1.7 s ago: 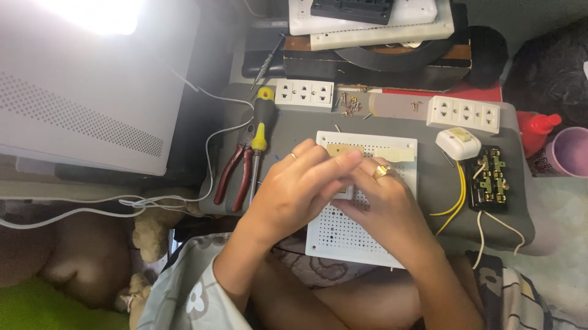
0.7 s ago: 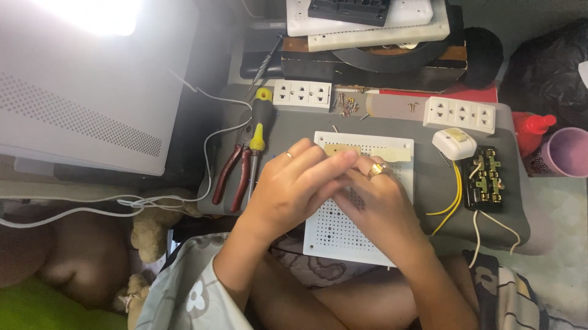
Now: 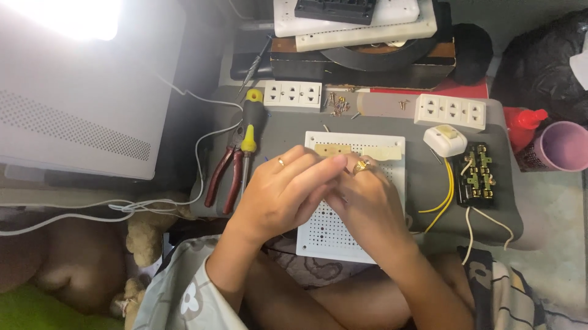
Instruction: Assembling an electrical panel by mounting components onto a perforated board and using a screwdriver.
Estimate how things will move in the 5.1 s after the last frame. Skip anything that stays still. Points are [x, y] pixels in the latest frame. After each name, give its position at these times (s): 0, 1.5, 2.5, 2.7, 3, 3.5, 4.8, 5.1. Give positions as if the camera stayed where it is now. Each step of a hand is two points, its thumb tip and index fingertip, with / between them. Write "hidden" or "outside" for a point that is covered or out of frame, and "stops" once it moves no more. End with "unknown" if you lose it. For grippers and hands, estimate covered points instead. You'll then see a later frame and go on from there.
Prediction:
left hand: [329, 183]/[341, 159] [336, 176]/[337, 149] [349, 174]/[363, 154] [344, 173]/[361, 147] [347, 176]/[359, 147] [347, 176]/[365, 151] stops
right hand: [326, 185]/[322, 166] [410, 165]/[414, 162] [341, 198]/[340, 181] [341, 200]/[351, 190] [339, 198]/[339, 182] [342, 198]/[343, 180] [340, 200]/[345, 187] [338, 198]/[347, 190]

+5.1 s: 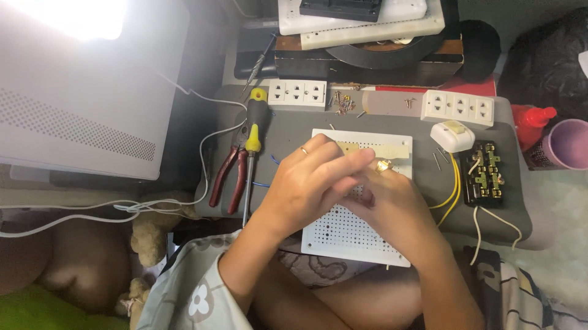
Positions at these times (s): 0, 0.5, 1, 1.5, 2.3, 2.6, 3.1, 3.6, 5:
left hand: [353, 178]/[367, 151] [349, 175]/[369, 149] [348, 174]/[369, 148] [351, 177]/[367, 149] [347, 174]/[366, 150] [344, 177]/[365, 152] [349, 179]/[367, 152] [356, 178]/[369, 158] [327, 173]/[321, 154]
right hand: [341, 197]/[349, 188] [343, 197]/[350, 184] [343, 198]/[347, 176] [345, 198]/[341, 172] [346, 198]/[342, 174] [342, 199]/[344, 171] [360, 181]/[352, 173] [355, 184]/[353, 176] [354, 184]/[349, 186]

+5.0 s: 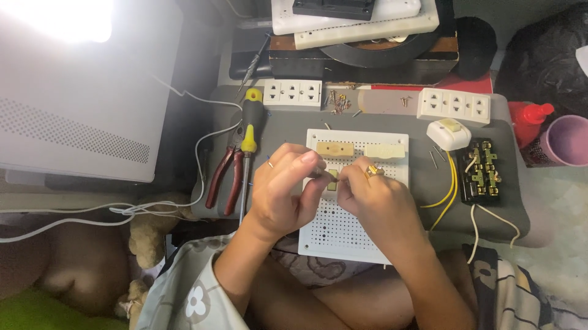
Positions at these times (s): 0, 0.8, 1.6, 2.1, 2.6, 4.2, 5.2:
small blue-capped screwdriver: [319, 171] [326, 165] hidden hidden [303, 168] [314, 130] [316, 132]
long metal screw: hidden hidden hidden hidden [341, 179] [437, 168] [437, 168]
left hand: [322, 174]/[315, 155] [330, 168]/[321, 144] [345, 176]/[355, 156] [344, 174]/[343, 168] [310, 169]/[301, 148] [322, 157]/[329, 138] [317, 160]/[326, 144]
right hand: [351, 184]/[346, 186] [344, 188]/[344, 182] [342, 186]/[346, 180] [350, 185]/[348, 180] [348, 179]/[346, 181] [333, 200]/[330, 173] outside

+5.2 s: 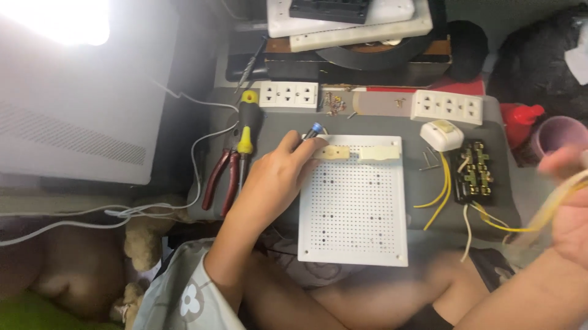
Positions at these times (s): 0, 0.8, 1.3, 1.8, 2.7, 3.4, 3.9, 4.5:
white perforated board: [353, 200] [355, 199] [354, 199] [356, 199] [353, 220] [359, 230] [357, 233] [353, 233]
small blue-capped screwdriver: [311, 133] [312, 134] [312, 133] [309, 131] [310, 152] [325, 157] [280, 102] [321, 143]
beige fuse cover: [332, 152] [332, 152] [332, 152] [332, 152] [315, 183] [324, 184] [297, 127] [283, 115]
left hand: [313, 161]/[321, 145] [314, 161]/[322, 145] [313, 162]/[323, 143] [317, 162]/[320, 141] [320, 194]/[304, 176] [330, 193]/[314, 184] [296, 137]/[291, 110] [313, 177]/[321, 144]
right hand: outside/[576, 149] [473, 152]/[484, 122] [481, 148]/[499, 115] [484, 146]/[497, 124] [358, 198]/[374, 154] [357, 192]/[354, 173] [364, 196]/[354, 179] [332, 211]/[323, 186]

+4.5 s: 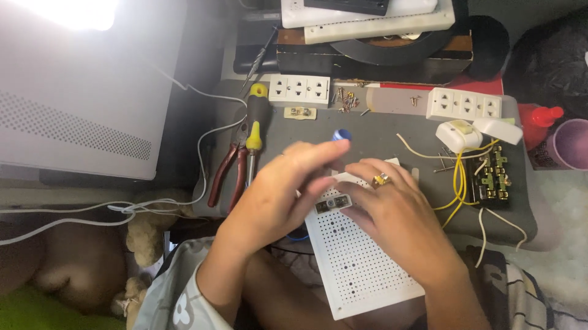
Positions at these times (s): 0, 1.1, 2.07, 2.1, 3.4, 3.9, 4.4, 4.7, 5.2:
left hand: [328, 180]/[339, 145] [344, 189]/[356, 167] [346, 187]/[371, 167] [343, 187]/[372, 168] [343, 182]/[366, 160] [340, 182]/[366, 159] [345, 189]/[365, 163] [347, 184]/[367, 160] [343, 184]/[369, 161]
right hand: [343, 214]/[335, 188] [342, 193]/[347, 176] [346, 194]/[345, 187] [345, 195]/[346, 183] [346, 198]/[342, 174] [345, 198]/[342, 170] [344, 197]/[345, 186] [346, 196]/[344, 178] [346, 198]/[346, 174]

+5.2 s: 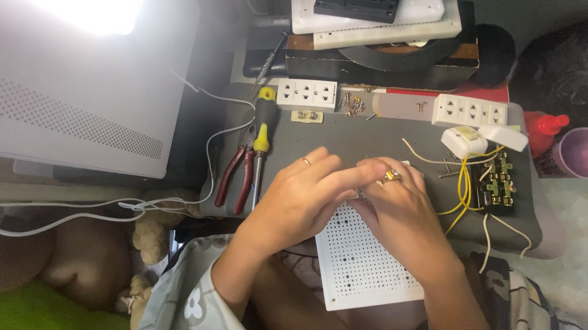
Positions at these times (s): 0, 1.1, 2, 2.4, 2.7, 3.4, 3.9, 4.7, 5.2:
left hand: [349, 186]/[375, 165] [348, 188]/[370, 160] [344, 187]/[370, 163] [346, 191]/[359, 161] [334, 184]/[316, 141] [321, 173]/[330, 169] [337, 181]/[336, 177] stops
right hand: [351, 201]/[352, 177] [350, 201]/[345, 176] [353, 203]/[346, 174] [350, 201]/[348, 177] [353, 204]/[352, 185] [353, 205]/[355, 187] [352, 204]/[356, 187] [349, 203]/[351, 185] [351, 204]/[355, 189]

